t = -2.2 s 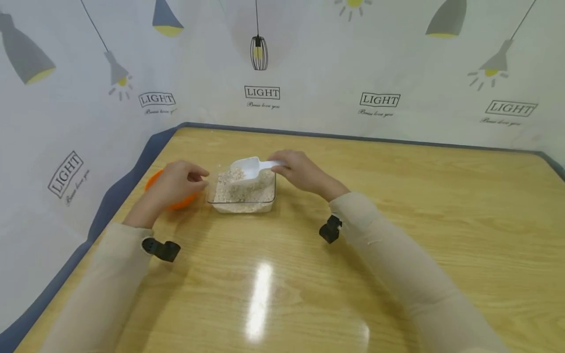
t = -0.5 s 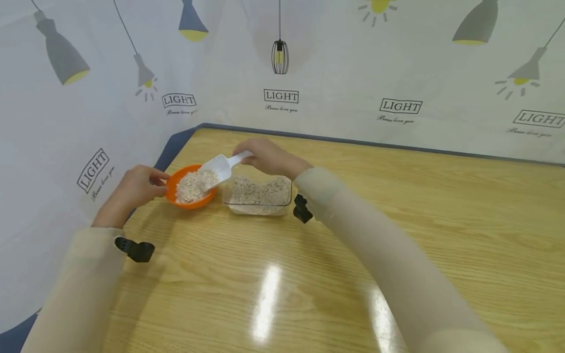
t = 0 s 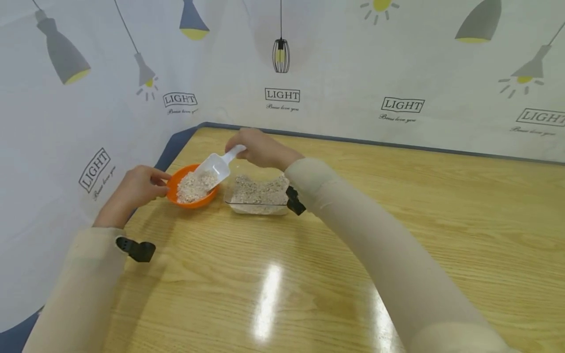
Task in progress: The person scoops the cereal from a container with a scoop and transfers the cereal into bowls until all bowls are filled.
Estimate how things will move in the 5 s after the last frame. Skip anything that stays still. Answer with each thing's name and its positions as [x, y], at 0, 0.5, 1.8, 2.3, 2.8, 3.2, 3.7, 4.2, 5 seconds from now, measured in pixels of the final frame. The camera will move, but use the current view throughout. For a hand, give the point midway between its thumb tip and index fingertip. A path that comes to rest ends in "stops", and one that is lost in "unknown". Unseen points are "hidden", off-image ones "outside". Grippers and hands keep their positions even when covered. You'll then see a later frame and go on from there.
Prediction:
white plastic scoop: [218, 167] [217, 168] [237, 158] [258, 166] [274, 175] [277, 175] [270, 173] [260, 175] [258, 183]
left hand: [177, 183] [177, 184] [195, 176] [221, 179] [231, 184] stops
right hand: [235, 157] [233, 157] [256, 149] [274, 156] [283, 164] [287, 167] [280, 164] [271, 165] [273, 176]

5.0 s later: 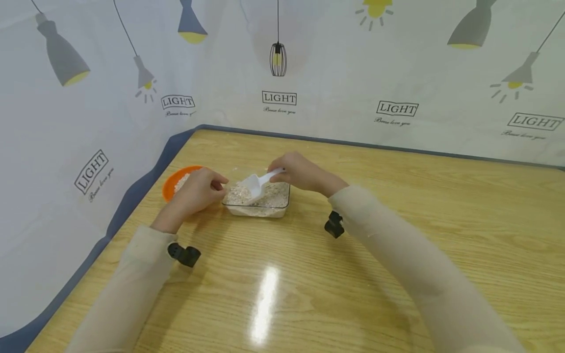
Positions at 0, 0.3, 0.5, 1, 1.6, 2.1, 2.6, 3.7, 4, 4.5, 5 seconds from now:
white plastic scoop: [255, 184] [255, 183] [257, 181] [260, 172] [245, 165] [225, 162] [208, 164] [191, 171] [191, 172] [192, 175] [205, 165]
left hand: [231, 187] [229, 186] [228, 186] [217, 181] [190, 175] [174, 178] [174, 184] stops
right hand: [270, 178] [273, 176] [276, 174] [280, 168] [268, 161] [247, 158] [230, 160] [205, 166] [204, 167] [204, 170] [219, 160]

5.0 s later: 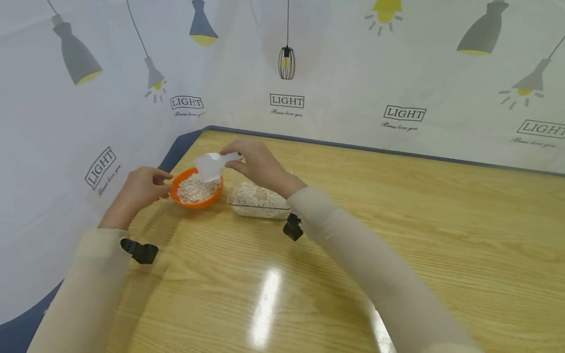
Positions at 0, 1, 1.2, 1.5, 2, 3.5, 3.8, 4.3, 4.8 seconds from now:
white plastic scoop: [213, 165] [266, 177] [275, 186] [275, 189] [270, 192] [262, 186] [266, 183] [269, 175] [251, 167]
left hand: [180, 183] [229, 185] [234, 188] [237, 189] [236, 189] [237, 189] [235, 189] [219, 183] [194, 176]
right hand: [227, 161] [276, 169] [280, 175] [284, 181] [280, 190] [280, 184] [285, 180] [288, 173] [272, 166]

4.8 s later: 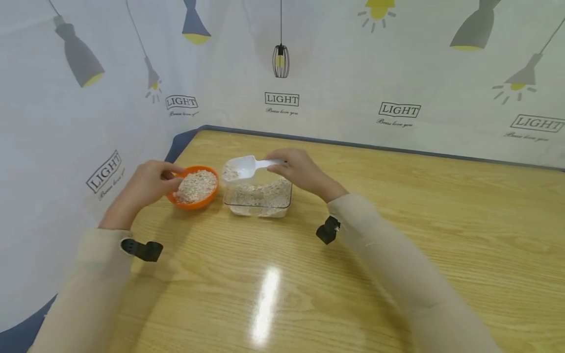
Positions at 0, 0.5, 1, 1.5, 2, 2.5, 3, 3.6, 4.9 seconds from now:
white plastic scoop: [246, 167] [228, 165] [219, 164] [210, 166] [204, 165] [211, 163] [214, 165] [220, 160] [270, 178]
left hand: [189, 177] [177, 179] [179, 183] [179, 183] [180, 183] [179, 183] [177, 183] [177, 183] [228, 188]
right hand: [268, 165] [248, 163] [239, 161] [228, 161] [223, 160] [230, 159] [234, 161] [239, 159] [279, 168]

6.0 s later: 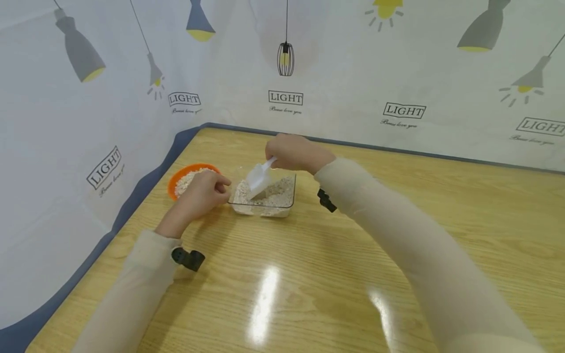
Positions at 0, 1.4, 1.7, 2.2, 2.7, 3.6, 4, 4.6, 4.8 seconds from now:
white plastic scoop: [261, 176] [261, 189] [262, 188] [260, 184] [264, 177] [247, 169] [229, 172] [210, 176] [207, 176]
left hand: [233, 188] [232, 187] [233, 189] [233, 187] [232, 188] [193, 177] [177, 176] [179, 182] [180, 182]
right hand: [272, 166] [278, 181] [279, 181] [280, 179] [285, 175] [271, 169] [252, 171] [231, 174] [228, 175]

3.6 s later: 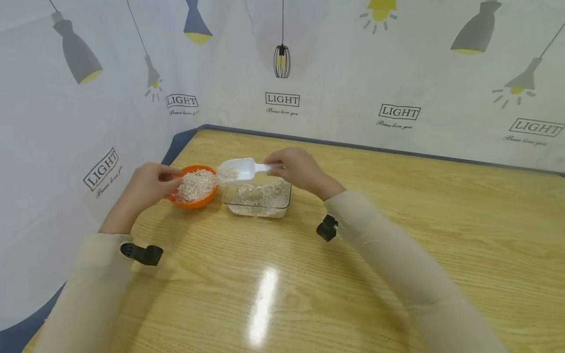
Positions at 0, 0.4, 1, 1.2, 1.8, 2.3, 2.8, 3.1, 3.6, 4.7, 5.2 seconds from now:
white plastic scoop: [244, 170] [226, 173] [207, 177] [204, 177] [205, 174] [211, 171] [220, 164] [229, 161] [252, 157] [282, 166] [281, 173]
left hand: [190, 178] [175, 177] [177, 183] [177, 183] [178, 183] [177, 184] [177, 183] [177, 183] [187, 172] [230, 188] [231, 190]
right hand: [267, 170] [249, 172] [228, 175] [225, 176] [227, 171] [232, 168] [238, 161] [243, 158] [262, 153] [282, 150] [280, 155]

